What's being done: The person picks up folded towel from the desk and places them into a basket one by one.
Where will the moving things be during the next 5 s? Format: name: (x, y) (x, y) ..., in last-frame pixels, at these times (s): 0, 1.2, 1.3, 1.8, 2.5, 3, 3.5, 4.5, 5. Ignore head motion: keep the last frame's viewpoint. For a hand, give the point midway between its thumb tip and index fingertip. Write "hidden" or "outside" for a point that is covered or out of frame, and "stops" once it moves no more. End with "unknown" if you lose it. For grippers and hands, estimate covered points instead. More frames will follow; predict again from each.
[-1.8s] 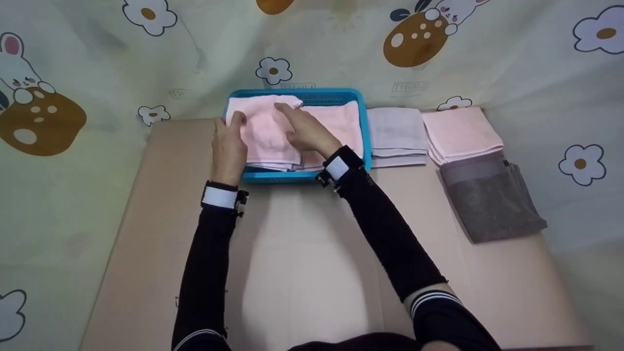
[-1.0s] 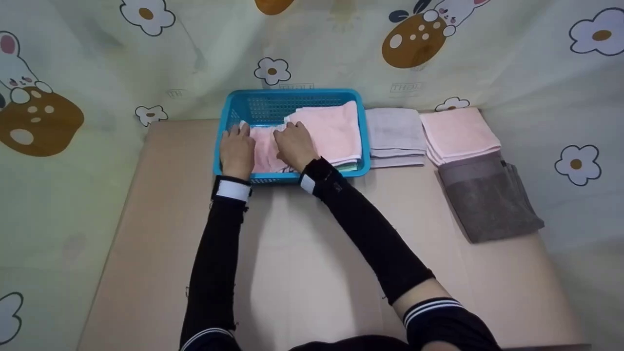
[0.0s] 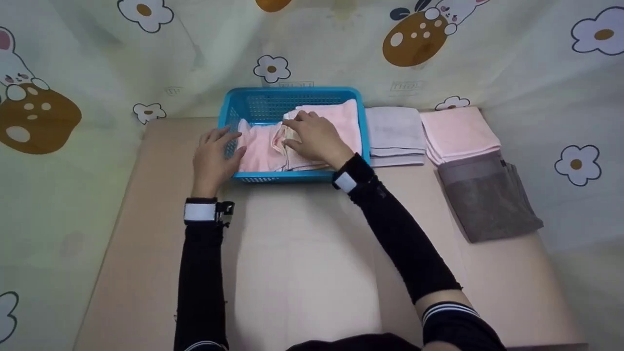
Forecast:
folded pale lavender towel: (395, 135) (394, 153) (394, 164) (398, 202) (383, 215) (343, 224) (342, 223) (340, 229) (338, 215)
right hand: (280, 132) (372, 151) (374, 162) (380, 199) (360, 213) (322, 223) (350, 198) (357, 208) (357, 197)

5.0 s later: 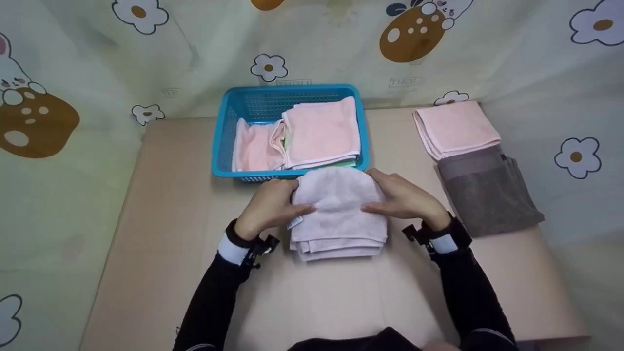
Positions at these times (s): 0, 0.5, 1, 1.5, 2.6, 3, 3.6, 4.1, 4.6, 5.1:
folded pale lavender towel: (338, 213) (289, 148) (261, 132) (265, 143) (263, 142) stops
folded pink towel: (456, 129) (456, 129) (456, 129) (456, 129) (456, 129) (456, 129) (455, 128) (444, 130) (389, 130) (389, 151)
left hand: (303, 206) (248, 135) (236, 127) (242, 141) stops
right hand: (356, 194) (311, 131) (276, 120) (275, 139) (273, 136) (287, 116) (439, 122) (427, 129) (376, 132) (377, 154)

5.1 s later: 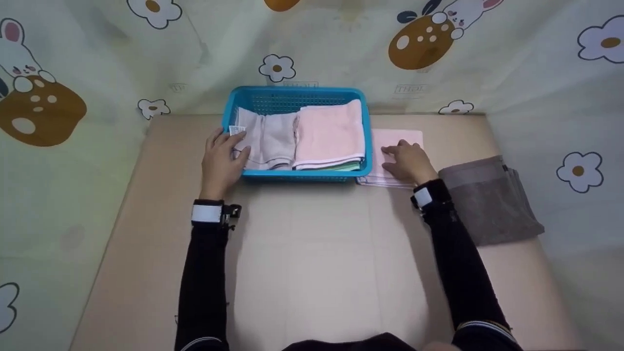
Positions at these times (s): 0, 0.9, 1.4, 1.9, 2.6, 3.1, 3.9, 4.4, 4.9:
folded pink towel: (393, 157) (394, 205) (395, 206) (395, 206) (365, 222) (338, 225) (337, 225) (340, 227) (330, 200)
left hand: (243, 142) (243, 142) (248, 142) (252, 147) (250, 144) (261, 159) (309, 222) (316, 228) (300, 189)
right hand: (380, 159) (385, 209) (413, 192) (412, 199) (382, 216) (354, 216) (354, 216) (353, 217) (343, 182)

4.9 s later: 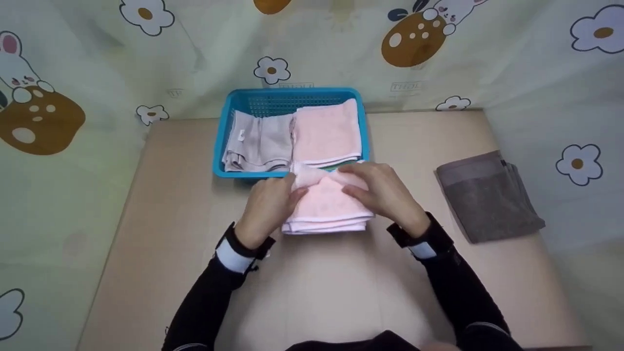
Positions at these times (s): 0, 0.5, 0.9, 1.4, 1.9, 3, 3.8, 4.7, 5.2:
folded pink towel: (327, 199) (277, 129) (263, 137) (267, 142) (268, 137) stops
folded dark gray towel: (488, 197) (488, 197) (488, 197) (488, 197) (488, 197) (481, 199) (386, 219) (349, 221) (349, 220)
left hand: (297, 189) (244, 126) (243, 133) (250, 144) (247, 143) (244, 146) (245, 146) (274, 180) (323, 230)
right hand: (339, 181) (290, 127) (278, 138) (279, 144) (292, 143) (488, 183) (391, 202) (355, 203) (355, 205)

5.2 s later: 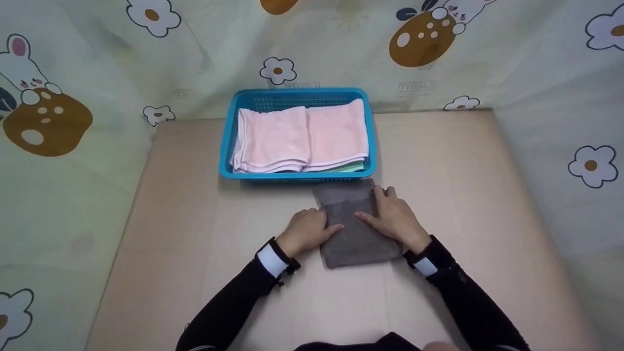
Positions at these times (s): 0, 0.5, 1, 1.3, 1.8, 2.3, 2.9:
folded dark gray towel: (356, 222) (364, 229) (357, 195) (318, 146) (276, 134) stops
left hand: (329, 232) (334, 230) (325, 199) (288, 146) (246, 123) (252, 131) (255, 135)
right hand: (361, 207) (368, 206) (363, 174) (329, 127) (288, 122) (289, 129) (290, 132)

